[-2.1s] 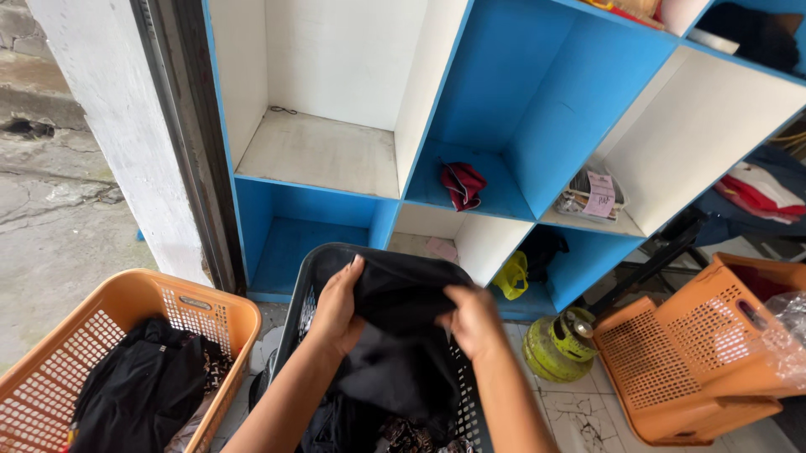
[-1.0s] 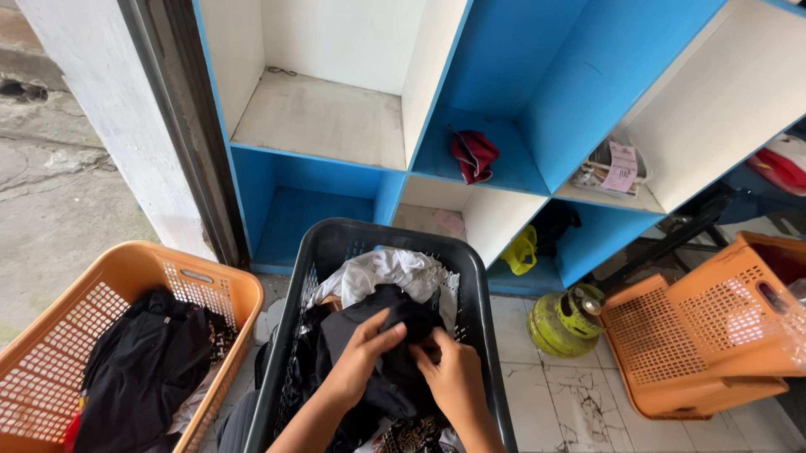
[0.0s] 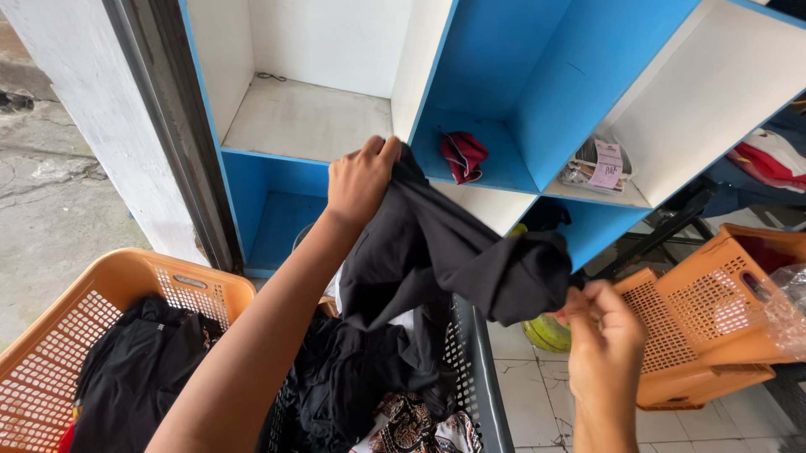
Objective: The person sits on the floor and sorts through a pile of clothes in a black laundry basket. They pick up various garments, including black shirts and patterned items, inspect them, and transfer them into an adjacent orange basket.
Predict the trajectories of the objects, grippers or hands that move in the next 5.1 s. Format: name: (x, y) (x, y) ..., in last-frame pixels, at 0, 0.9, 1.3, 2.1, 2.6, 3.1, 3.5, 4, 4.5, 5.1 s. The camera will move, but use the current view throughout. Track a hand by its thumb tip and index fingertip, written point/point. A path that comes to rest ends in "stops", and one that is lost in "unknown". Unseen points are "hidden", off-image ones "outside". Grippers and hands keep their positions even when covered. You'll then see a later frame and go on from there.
black garment: (422, 252) (411, 353) (379, 327) (381, 336) (387, 343) (376, 336) (388, 345) (430, 323) (380, 326) (374, 340)
left hand: (384, 159)/(388, 155) (401, 321)/(379, 291) (389, 338)/(404, 342) (398, 364)/(401, 351) (361, 341)/(391, 345) (427, 385)/(442, 393) (399, 375)/(416, 418) (352, 264)/(369, 290) (450, 371)/(440, 370) (396, 359)/(413, 363)
right hand: (565, 288)/(559, 301) (532, 353)/(530, 345) (430, 345)/(446, 331) (454, 354)/(441, 340) (457, 352)/(450, 362) (462, 412)/(465, 385) (450, 420)/(449, 386) (603, 392)/(616, 408) (458, 369)/(480, 339) (433, 376)/(436, 361)

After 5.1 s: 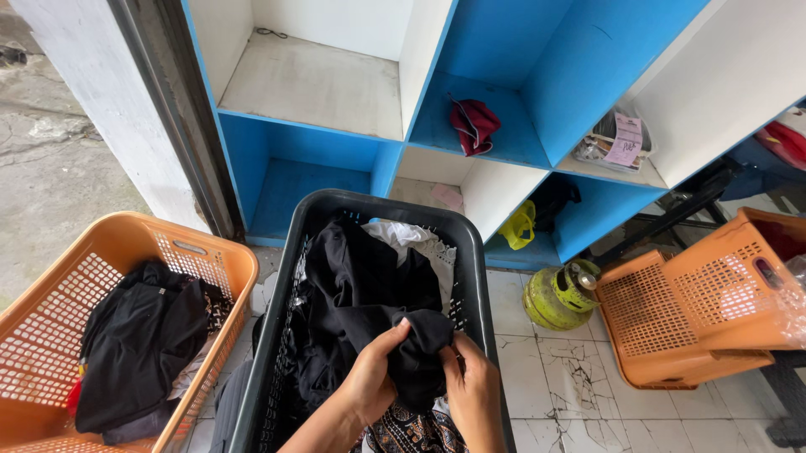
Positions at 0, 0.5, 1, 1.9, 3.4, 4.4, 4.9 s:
black garment: (384, 308) (392, 307) (385, 310) (382, 315) (415, 349) (442, 310) (387, 315)
left hand: (407, 329)/(424, 333) (408, 349)/(430, 349) (369, 328)/(392, 325) (383, 342)/(390, 344) (374, 365)/(378, 341) (362, 310)/(365, 310) (355, 312)/(365, 321)
right hand: (445, 347)/(447, 331) (474, 332)/(474, 333) (440, 377)/(432, 357) (457, 333)/(447, 328) (598, 410)/(672, 395) (520, 273)/(572, 235) (403, 356)/(405, 344)

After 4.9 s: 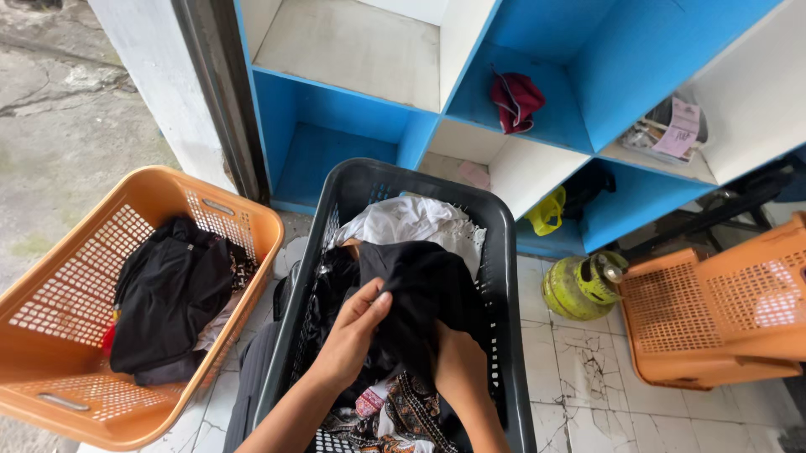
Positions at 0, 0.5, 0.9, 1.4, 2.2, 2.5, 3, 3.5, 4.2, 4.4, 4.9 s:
black garment: (418, 302) (459, 325) (431, 317) (427, 338) (433, 329) (424, 312) (415, 315) (487, 285) (462, 302) (457, 303) (445, 310)
left hand: (389, 298)/(398, 307) (420, 407)/(409, 345) (402, 359)/(409, 334) (366, 328)/(377, 328) (441, 317)/(436, 333) (435, 316)/(430, 332) (438, 408)/(424, 333) (421, 258)/(424, 240) (451, 310)/(441, 301) (431, 293)/(444, 302) (405, 280)/(426, 289)
right hand: (428, 344)/(431, 332) (552, 297)/(532, 283) (524, 292)/(511, 278) (488, 363)/(484, 366) (473, 384)/(481, 378) (451, 365)/(474, 347) (433, 357)/(438, 359) (661, 286)/(642, 292) (471, 306)/(476, 307) (440, 330)/(468, 303) (472, 352)/(481, 332)

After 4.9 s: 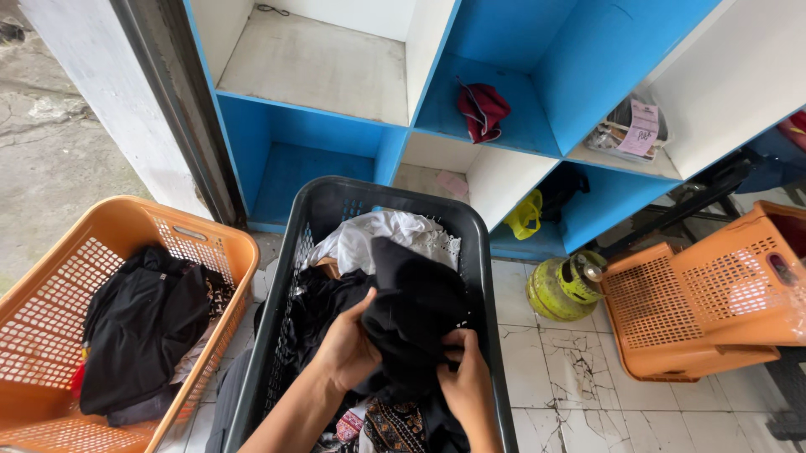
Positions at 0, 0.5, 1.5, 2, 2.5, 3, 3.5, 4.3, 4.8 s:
black garment: (413, 315) (414, 309) (434, 301) (405, 290) (410, 295) (389, 299) (386, 303) (432, 259) (389, 264)
left hand: (371, 289)/(391, 295) (395, 322)/(413, 314) (398, 317)/(401, 240) (384, 310)/(401, 313) (401, 352)/(396, 323) (370, 321)/(396, 323) (417, 371)/(421, 343) (371, 238)/(370, 208) (408, 333)/(383, 338)
right hand: (444, 354)/(451, 333) (414, 352)/(414, 341) (516, 331)/(508, 330) (429, 323)/(440, 308) (462, 336)/(449, 323) (436, 325)/(437, 322) (425, 370)/(434, 370) (579, 339)/(579, 321) (420, 351)/(426, 352)

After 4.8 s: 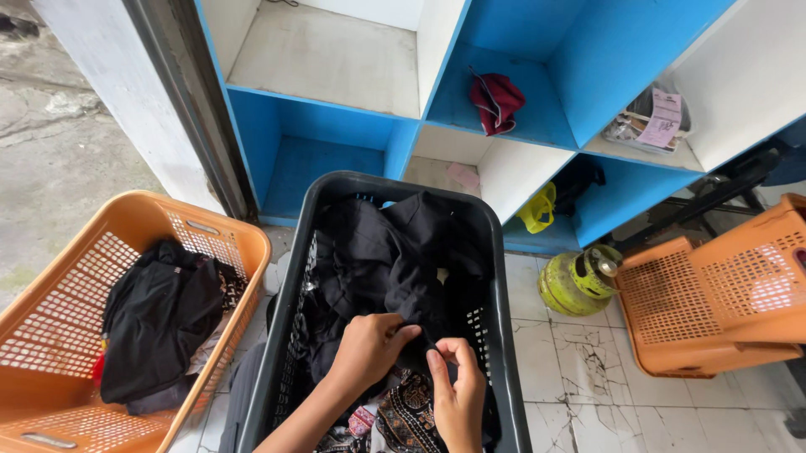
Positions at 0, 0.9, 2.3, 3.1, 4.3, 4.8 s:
black garment: (401, 262) (404, 280) (398, 283) (421, 288) (413, 281) (423, 273)
left hand: (420, 332)/(394, 336) (383, 315)/(411, 321) (394, 378)/(411, 333) (439, 362)/(407, 335) (383, 322)/(401, 322) (402, 337)/(403, 312)
right hand: (432, 351)/(438, 352) (456, 336)/(445, 334) (445, 362)/(448, 361) (497, 351)/(502, 351) (462, 340)/(458, 336) (493, 318)/(479, 313)

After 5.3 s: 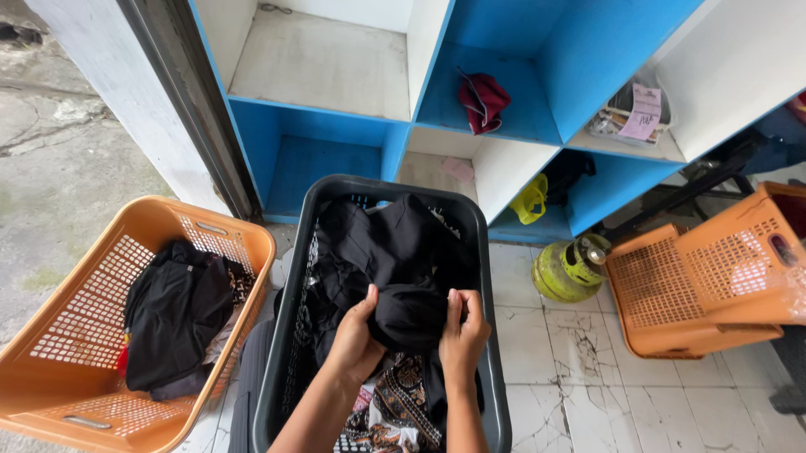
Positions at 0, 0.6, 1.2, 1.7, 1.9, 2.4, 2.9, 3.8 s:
black garment: (401, 267) (398, 256) (421, 283) (413, 278) (412, 269) (408, 260) (403, 267) (402, 274)
left hand: (370, 285)/(397, 291) (410, 303)/(420, 295) (365, 290)/(375, 276) (458, 338)/(441, 335) (429, 317)/(431, 331) (434, 327)/(411, 273) (386, 296)/(394, 290) (411, 331)/(403, 326)
right hand: (453, 290)/(452, 298) (437, 319)/(444, 290) (614, 360)/(636, 344) (477, 323)/(501, 302) (462, 318)/(473, 314) (452, 317)/(455, 308) (447, 319)/(446, 326) (443, 328)/(452, 329)

